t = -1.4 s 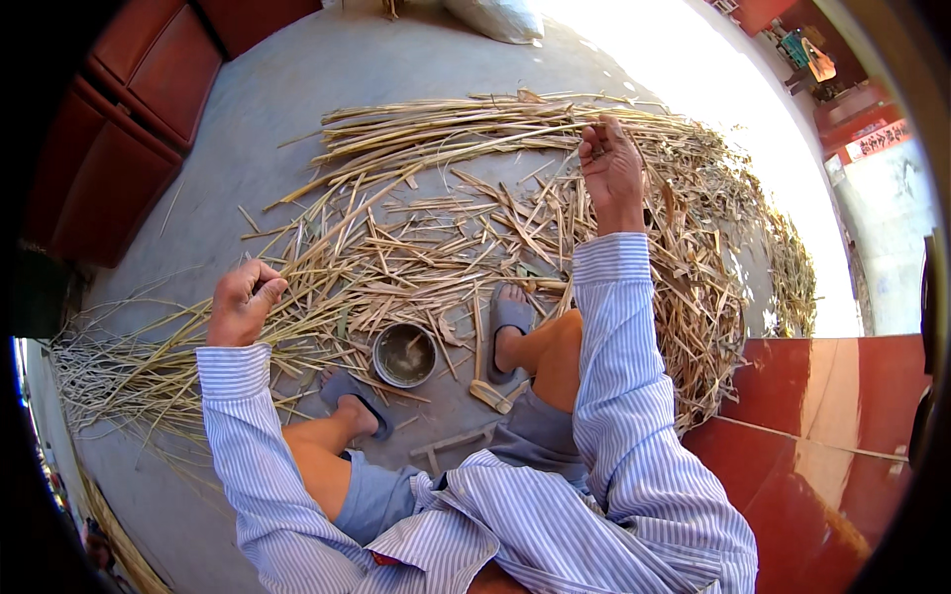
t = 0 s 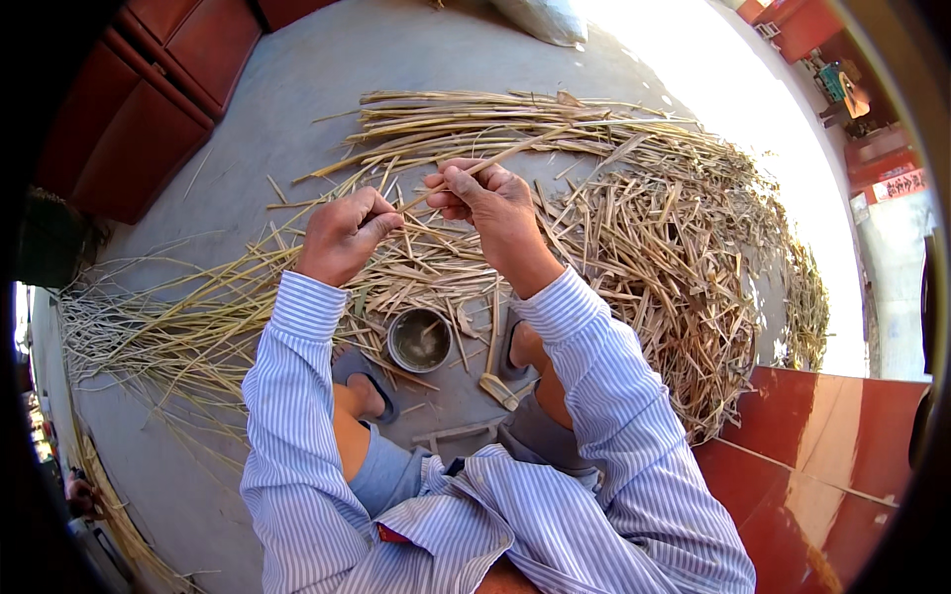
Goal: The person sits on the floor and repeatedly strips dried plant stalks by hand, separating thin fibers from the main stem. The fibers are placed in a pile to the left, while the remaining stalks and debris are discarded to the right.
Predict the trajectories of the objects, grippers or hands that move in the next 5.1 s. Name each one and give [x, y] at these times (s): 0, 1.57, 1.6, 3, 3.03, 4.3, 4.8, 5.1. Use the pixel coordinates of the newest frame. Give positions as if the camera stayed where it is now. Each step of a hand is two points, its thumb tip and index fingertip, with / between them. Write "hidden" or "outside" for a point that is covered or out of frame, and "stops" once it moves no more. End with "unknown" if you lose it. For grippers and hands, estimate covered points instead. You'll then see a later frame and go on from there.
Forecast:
thin yellow plant stalk: [364, 226] [198, 366] [198, 366] hidden hidden hidden hidden hidden
long dried plant stalk: hidden hidden hidden hidden hidden [493, 224] [482, 196] [462, 205]
bunch of dry husk scraps: [464, 255] [464, 255] [464, 255] [515, 228] [537, 233] hidden hidden hidden
left hand: [396, 222]/[388, 219] [202, 366]/[202, 368] [220, 360]/[218, 361] [360, 350]/[357, 317] [360, 348]/[356, 315] [345, 309]/[342, 286] [369, 266]/[361, 238] [381, 248]/[369, 232]
right hand: [455, 166]/[444, 167] [613, 202]/[612, 202] [607, 200]/[607, 200] [541, 248]/[535, 239] [563, 254]/[556, 246] [499, 214]/[501, 214] [462, 209]/[456, 192] [438, 226]/[437, 209]

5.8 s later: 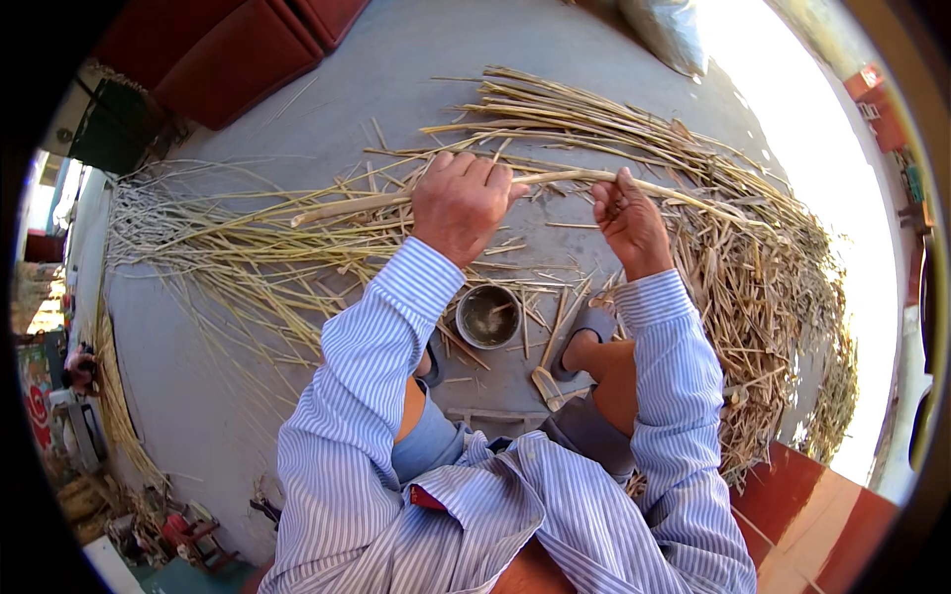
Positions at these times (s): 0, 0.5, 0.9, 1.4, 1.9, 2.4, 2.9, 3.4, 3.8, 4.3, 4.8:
long dried plant stalk: [513, 180] [576, 161] [599, 177] [570, 165] [577, 160] [579, 150] [533, 131] [550, 137] [562, 165] [545, 156] [538, 166]
left hand: [519, 191]/[496, 178] [533, 175]/[503, 171] [547, 192]/[526, 182] [530, 180]/[517, 167] [530, 177]/[505, 166] [523, 168]/[511, 154] [630, 294]/[635, 282] [597, 211]/[602, 197] [568, 175]/[556, 157] [525, 161]/[515, 149] [554, 178]/[536, 169]
right hand: [625, 171]/[610, 177] [647, 158]/[629, 154] [648, 162]/[630, 170] [633, 171]/[634, 177] [629, 170]/[625, 167] [664, 165]/[649, 147] [657, 144]/[639, 137] [654, 150]/[640, 153] [597, 158]/[581, 173] [649, 164]/[633, 166] [626, 168]/[612, 165]

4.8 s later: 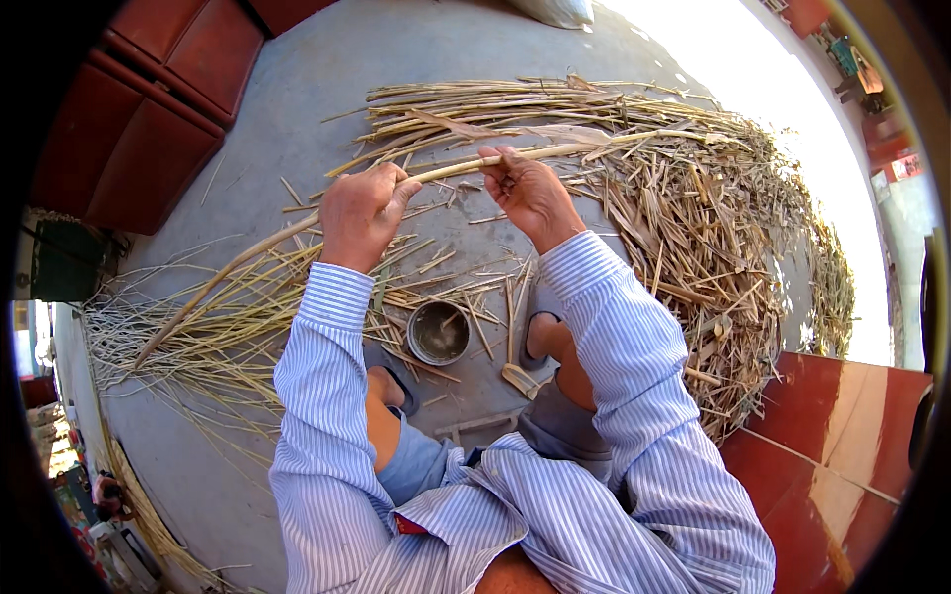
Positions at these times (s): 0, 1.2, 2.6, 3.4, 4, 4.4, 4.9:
long dried plant stalk: [409, 181] [398, 185] [365, 174] [374, 204] [368, 204] [371, 202] [353, 225]
left hand: [421, 188]/[403, 186] [346, 204]/[322, 210] [346, 201]/[323, 209] [366, 209]/[351, 223] [352, 224]/[328, 229] [375, 212]/[352, 209] [338, 239]/[320, 248]
right hand: [503, 147]/[488, 150] [600, 137]/[590, 139] [620, 128]/[602, 125] [570, 97]/[548, 97] [552, 100]/[540, 107] [488, 131]/[478, 136] [607, 103]/[590, 98]

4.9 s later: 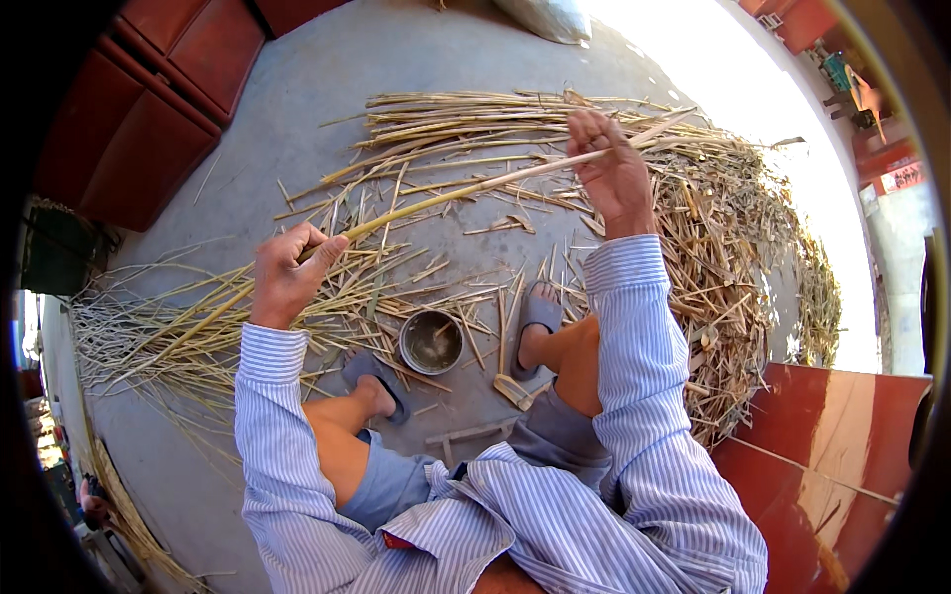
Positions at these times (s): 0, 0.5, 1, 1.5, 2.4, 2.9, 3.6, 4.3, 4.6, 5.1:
long dried plant stalk: [361, 229] [360, 218] [364, 220] [362, 225] [349, 231] [330, 243] [314, 251] [368, 225] [370, 224] [386, 219]
left hand: [344, 242]/[325, 250] [345, 235]/[318, 243] [374, 228]/[352, 233] [358, 236]/[337, 246] [340, 240]/[324, 248] [316, 257]/[299, 277] [290, 275]/[278, 281] [370, 230]/[354, 239] [364, 231]/[345, 247] [375, 224]/[355, 242]
right hand: [613, 121]/[597, 115] [571, 115]/[557, 120] [544, 121]/[531, 130] [536, 120]/[521, 123] [498, 129]/[486, 135] [575, 114]/[551, 112] [582, 123]/[570, 128] [596, 124]/[580, 118] [599, 134]/[599, 127] [626, 120]/[619, 118]

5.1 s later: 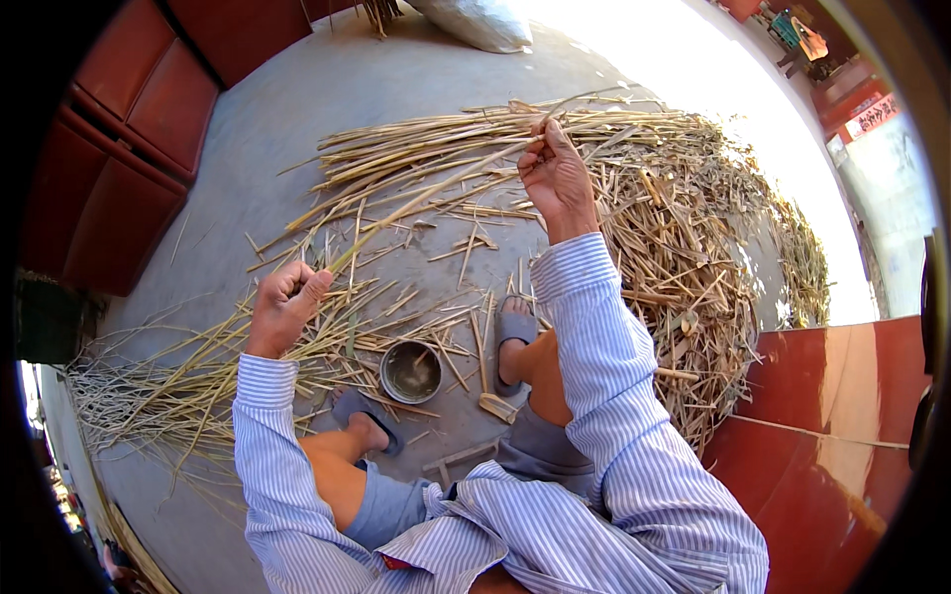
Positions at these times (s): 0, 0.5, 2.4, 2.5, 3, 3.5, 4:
long dried plant stalk: [333, 267] [322, 247] [300, 275] [298, 274] [275, 295] [338, 302] [331, 330]
left hand: [325, 272]/[311, 292] [321, 253]/[308, 267] [304, 275]/[293, 280] [308, 273]/[296, 276] [304, 221]/[295, 225] [391, 252]/[388, 259] [369, 305]/[356, 308]
right hand: [554, 124]/[548, 124] [532, 139]/[534, 136] [503, 138]/[495, 144] [483, 147]/[475, 152] [421, 180]/[417, 188] [428, 172]/[421, 183] [517, 132]/[514, 144]

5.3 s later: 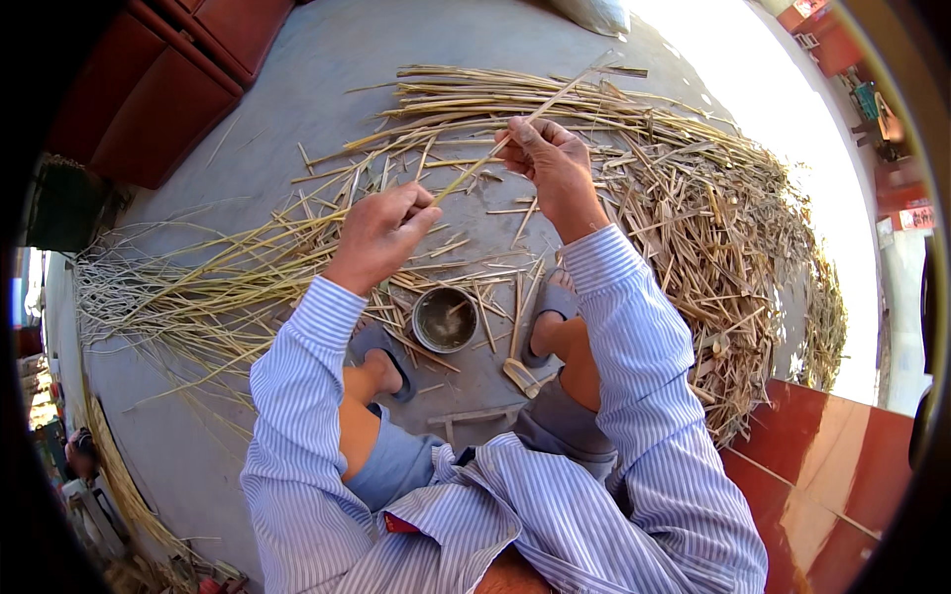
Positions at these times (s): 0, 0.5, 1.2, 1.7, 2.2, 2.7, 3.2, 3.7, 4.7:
long dried plant stalk: [382, 235] [401, 208] [414, 208] [401, 224] [392, 223] [376, 234] [347, 262] [254, 279] hidden
left hand: [440, 213]/[428, 208] [461, 173]/[446, 177] [485, 182]/[462, 183] [457, 211]/[434, 212] [447, 210]/[424, 212] [432, 210]/[413, 209] [369, 263]/[365, 249] [257, 276]/[254, 265] [429, 304]/[403, 257]
right hand: [521, 120]/[517, 133] [559, 112]/[549, 109] [506, 134]/[505, 154] [683, 137]/[667, 139] [567, 113]/[555, 122] [610, 139]/[601, 138] [601, 116]/[590, 115] [644, 154]/[640, 157] [387, 157]/[375, 170]

